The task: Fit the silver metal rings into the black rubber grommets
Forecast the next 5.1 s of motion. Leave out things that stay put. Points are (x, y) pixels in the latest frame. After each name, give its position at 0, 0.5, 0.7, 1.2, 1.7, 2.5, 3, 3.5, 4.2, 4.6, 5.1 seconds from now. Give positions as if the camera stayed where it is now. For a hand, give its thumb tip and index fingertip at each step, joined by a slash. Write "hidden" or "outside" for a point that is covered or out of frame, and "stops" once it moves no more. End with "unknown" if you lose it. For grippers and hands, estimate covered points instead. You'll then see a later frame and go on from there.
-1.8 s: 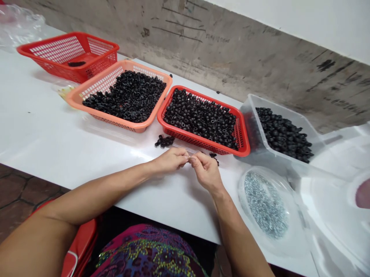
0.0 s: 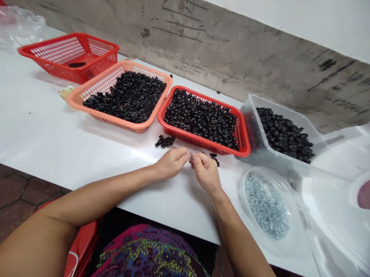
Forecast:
left hand: (190, 154)/(187, 163) (191, 154)/(185, 161) (192, 153)/(183, 162) (190, 155)/(185, 166) (193, 163)/(188, 166) (190, 155)/(185, 165) (188, 155)/(187, 158) (189, 151)/(186, 159) (191, 155)/(186, 163) (192, 157)/(192, 164) (188, 157)/(188, 163)
right hand: (191, 153)/(192, 166) (188, 157)/(191, 168) (189, 159)/(189, 166) (199, 150)/(191, 167) (192, 151)/(193, 171) (192, 158)/(191, 165) (193, 155)/(190, 159) (190, 155)/(188, 163) (193, 155)/(192, 160) (197, 150)/(194, 165) (194, 152)/(192, 161)

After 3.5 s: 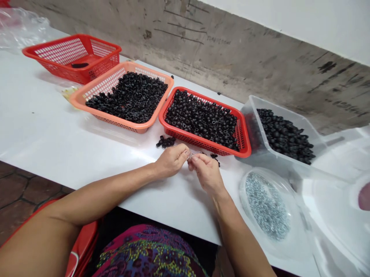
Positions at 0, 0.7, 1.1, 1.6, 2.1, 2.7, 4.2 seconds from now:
left hand: (190, 151)/(187, 159) (192, 155)/(187, 163) (193, 157)/(193, 164) (189, 158)/(189, 163) (196, 154)/(192, 160) (192, 156)/(193, 163) (193, 160)/(197, 164)
right hand: (191, 155)/(189, 164) (194, 156)/(193, 160) (198, 151)/(195, 166) (196, 153)/(193, 161) (192, 155)/(188, 164) (197, 153)/(195, 169) (197, 154)/(194, 168)

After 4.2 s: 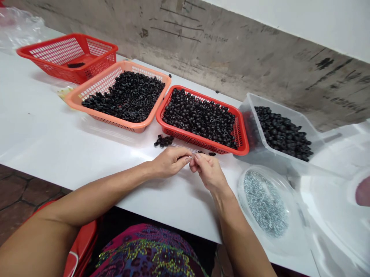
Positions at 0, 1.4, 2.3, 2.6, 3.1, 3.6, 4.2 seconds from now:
left hand: (190, 159)/(194, 163) (191, 158)/(187, 161) (195, 157)/(187, 160) (198, 158)/(189, 161) (198, 159)/(190, 163) (193, 163)/(189, 162) (192, 165)/(187, 163)
right hand: (194, 153)/(192, 166) (190, 159)/(191, 163) (189, 161)/(190, 162) (192, 158)/(193, 167) (198, 151)/(189, 163) (193, 154)/(194, 166) (191, 153)/(193, 168)

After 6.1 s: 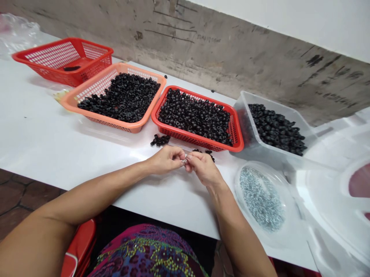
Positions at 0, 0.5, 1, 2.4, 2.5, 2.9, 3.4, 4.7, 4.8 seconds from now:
tangled silver metal rings: (184, 161) (185, 154) (185, 159) (186, 157) (186, 156) (186, 153) (185, 154) (172, 169) (172, 169)
left hand: (184, 162)/(183, 164) (185, 158)/(182, 157) (185, 161)/(182, 162) (188, 159)/(185, 160) (188, 160)/(184, 161) (188, 156)/(182, 157) (187, 156)/(182, 158) (168, 141)/(173, 135) (169, 138)/(172, 134)
right hand: (185, 156)/(186, 165) (185, 157)/(186, 155) (187, 155)/(191, 168) (187, 155)/(187, 153) (187, 154)/(186, 153) (185, 157)/(184, 152) (185, 157)/(185, 153) (202, 150)/(198, 147) (208, 145)/(204, 143)

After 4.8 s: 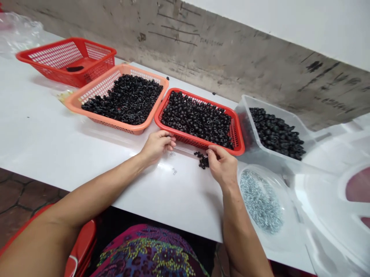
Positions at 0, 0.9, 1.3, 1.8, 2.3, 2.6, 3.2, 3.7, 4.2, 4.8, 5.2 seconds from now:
pinch of silver metal rings: hidden hidden (259, 183) (223, 172) (182, 160) stops
small silver metal ring: hidden hidden hidden hidden hidden hidden (190, 162) (190, 165) (185, 153) (186, 157) (188, 161)
black rubber grommet: hidden hidden hidden hidden hidden hidden (185, 158) (188, 167) (184, 153) (186, 157) (187, 161)
small black insert: hidden hidden hidden hidden hidden hidden hidden hidden (209, 161) (200, 162) (195, 164)
left hand: (172, 141)/(175, 137) (169, 134)/(169, 139) (170, 134)/(170, 139) (176, 139)/(175, 143) (178, 147)/(179, 147) (178, 146)/(181, 142) (188, 160)/(188, 156) (192, 172)/(190, 164) (187, 156)/(186, 151) (188, 160)/(187, 155) (190, 164)/(190, 158)
right hand: (210, 149)/(206, 146) (248, 184)/(251, 176) (259, 181)/(260, 186) (191, 152)/(193, 162) (190, 143)/(190, 154) (183, 173)/(179, 172) (191, 164)/(192, 164) (189, 165)/(191, 167) (212, 160)/(209, 159) (202, 161)/(199, 161) (195, 164)/(192, 159)

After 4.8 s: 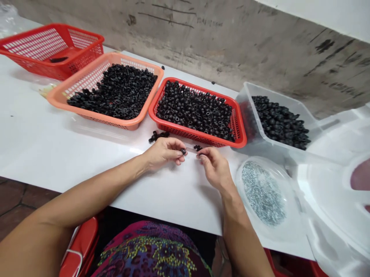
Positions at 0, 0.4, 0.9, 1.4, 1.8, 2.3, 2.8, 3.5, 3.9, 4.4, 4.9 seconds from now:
black rubber grommet: (183, 152) (185, 155) (187, 157) (186, 157) (185, 160) (185, 163) (190, 163) (204, 157) (303, 114) hidden hidden
small black insert: (198, 155) (193, 158) (191, 159) (189, 159) (187, 160) (186, 164) (191, 163) (205, 157) (305, 114) hidden hidden
left hand: (185, 155)/(184, 149) (188, 158)/(188, 152) (187, 160)/(187, 156) (183, 159)/(187, 160) (181, 161)/(187, 164) (179, 163)/(186, 167) (188, 162)/(195, 162) (177, 143)/(182, 140) (161, 133)/(168, 134) (162, 139)/(164, 139) (168, 141)/(169, 143)
right hand: (200, 155)/(198, 155) (193, 158)/(190, 153) (194, 160)/(189, 160) (192, 161)/(186, 163) (192, 163)/(185, 167) (189, 165)/(187, 167) (193, 166)/(184, 158) (202, 159)/(198, 154) (258, 117)/(253, 105) (206, 160)/(201, 160) (191, 157)/(187, 160)

